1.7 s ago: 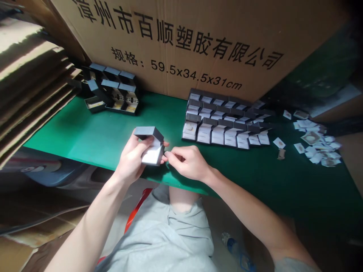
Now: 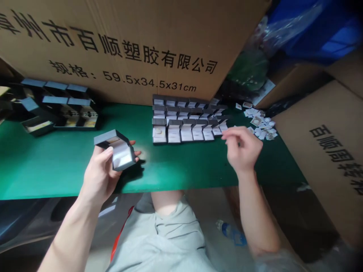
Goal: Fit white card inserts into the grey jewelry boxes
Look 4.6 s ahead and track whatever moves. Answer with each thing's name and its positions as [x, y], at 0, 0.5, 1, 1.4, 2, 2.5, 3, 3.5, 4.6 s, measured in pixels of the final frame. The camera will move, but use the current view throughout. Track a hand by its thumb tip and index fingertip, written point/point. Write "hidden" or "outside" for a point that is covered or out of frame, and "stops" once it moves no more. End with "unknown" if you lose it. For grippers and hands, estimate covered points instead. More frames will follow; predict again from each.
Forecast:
grey hinged jewelry box: [117, 150] [117, 148] [119, 153] [125, 152] [130, 153] [134, 155] [132, 158] [128, 157] [119, 157]
white card insert: [237, 125] [240, 121] [144, 128] [145, 138] [136, 142] [133, 150] [130, 150] [125, 148] [115, 148]
left hand: [120, 147]/[120, 141] [119, 144]/[119, 137] [114, 145]/[122, 139] [124, 150]/[123, 135] [128, 150]/[125, 135] [133, 155]/[134, 139] [133, 155]/[136, 144] [131, 155]/[130, 142] [113, 155]/[113, 134]
right hand: [232, 136]/[223, 138] [243, 120]/[239, 119] [142, 133]/[147, 118] [143, 138]/[151, 134] [147, 144]/[142, 143] [143, 153]/[132, 155] [142, 154]/[131, 151] [135, 168]/[127, 155] [133, 173]/[135, 170]

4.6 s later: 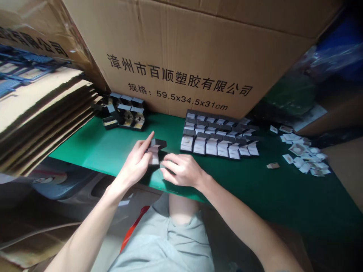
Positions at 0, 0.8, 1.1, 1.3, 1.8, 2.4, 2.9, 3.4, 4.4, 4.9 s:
grey hinged jewelry box: [155, 153] [155, 149] [170, 129] [181, 118] stops
white card insert: [154, 145] [156, 147] [171, 127] [182, 115] stops
grey hinged jewelry box: [111, 119] [111, 119] [111, 119] [111, 119] [111, 119] [112, 121] [107, 131] [161, 149] [162, 153] [162, 152]
left hand: [151, 151]/[154, 134] [150, 174]/[155, 156] [166, 147]/[169, 136] [176, 132]/[178, 124] [176, 132]/[181, 120] [115, 133]/[109, 122] [121, 141]/[122, 140] [159, 166]/[169, 159] [160, 161]/[156, 135] [160, 162]/[156, 136]
right hand: [162, 169]/[163, 167] [161, 168]/[163, 171] [162, 167]/[164, 171] [162, 167]/[163, 171] [162, 166]/[164, 170] [163, 165]/[166, 171] [163, 164]/[166, 170] [167, 159]/[165, 163] [161, 166]/[160, 160] [162, 166]/[160, 159]

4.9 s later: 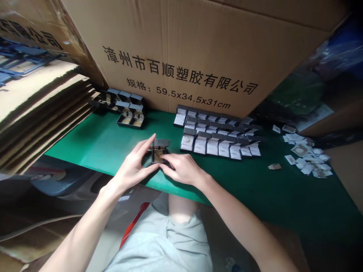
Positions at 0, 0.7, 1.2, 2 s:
right hand: [161, 166]/[159, 159] [161, 166]/[158, 159] [161, 167]/[158, 163] [180, 155]/[174, 153]

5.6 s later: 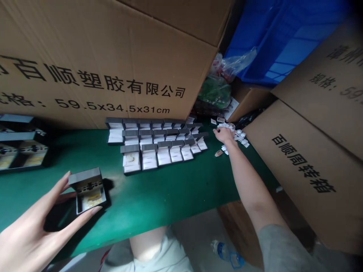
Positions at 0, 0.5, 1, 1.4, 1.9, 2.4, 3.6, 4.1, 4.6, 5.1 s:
grey hinged jewelry box: hidden hidden hidden [91, 192] [89, 191] [87, 195] [80, 200] [75, 200] [73, 204] [74, 197]
white card insert: hidden hidden [213, 128] [164, 149] [93, 193] [87, 201] [82, 204] [78, 204] [75, 208] [78, 200]
white card insert: hidden hidden [211, 139] [178, 178] stops
right hand: [216, 129]/[217, 131] [217, 131]/[217, 130] [216, 126]/[219, 126] [168, 150]/[168, 127] [90, 193]/[114, 177] [87, 198]/[108, 185] [96, 200]/[100, 198] [99, 199]/[101, 202] [98, 201]/[102, 204] [89, 213]/[91, 201]

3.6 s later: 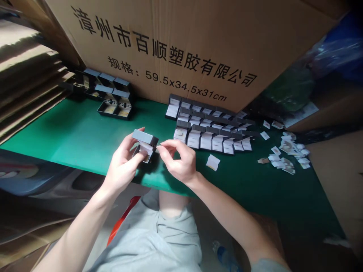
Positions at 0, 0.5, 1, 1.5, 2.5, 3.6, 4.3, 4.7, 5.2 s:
grey hinged jewelry box: [145, 146] [141, 145] [140, 146] [142, 142] [154, 148] stops
white card insert: [145, 149] [143, 148] [141, 149] [144, 145] [150, 149] [156, 151] [155, 152] [153, 153] [149, 152]
left hand: [148, 148]/[142, 128] [146, 147]/[140, 128] [147, 147]/[140, 128] [149, 146]/[146, 131] [151, 153]/[149, 130] [152, 154]/[151, 130] [151, 153]/[152, 131] [149, 153]/[152, 134] [148, 153]/[149, 134]
right hand: [158, 148]/[159, 148] [158, 149]/[157, 152] [157, 150]/[157, 154] [149, 156]/[150, 149] [156, 153]/[152, 153] [155, 153]/[156, 150] [156, 154]/[155, 150] [154, 156]/[153, 150] [151, 159]/[149, 155]

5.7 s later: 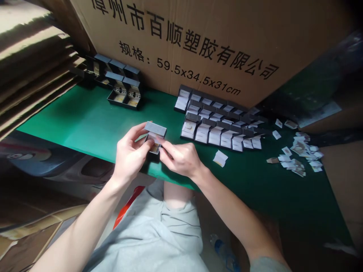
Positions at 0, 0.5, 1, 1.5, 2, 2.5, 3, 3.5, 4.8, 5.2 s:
grey hinged jewelry box: [154, 138] [158, 137] [151, 134] [155, 136] [158, 136] [157, 139] [155, 140] [152, 140] [142, 141] [143, 139]
white card insert: [156, 139] [157, 139] [152, 135] [155, 135] [156, 137] [155, 138] [154, 139] [151, 140] [145, 143] [145, 140]
left hand: [156, 139]/[150, 124] [156, 140]/[154, 127] [153, 139]/[149, 124] [155, 138]/[151, 123] [154, 139]/[154, 125] [150, 143]/[156, 127] [154, 144]/[154, 126] [157, 141]/[151, 123] [157, 138]/[147, 133] [159, 137]/[158, 139]
right hand: [161, 150]/[155, 137] [155, 152]/[156, 134] [156, 151]/[159, 133] [153, 153]/[156, 138] [154, 150]/[157, 134] [154, 149]/[159, 136] [152, 153]/[156, 138] [155, 151]/[153, 136] [150, 161]/[144, 144] [152, 158]/[148, 142]

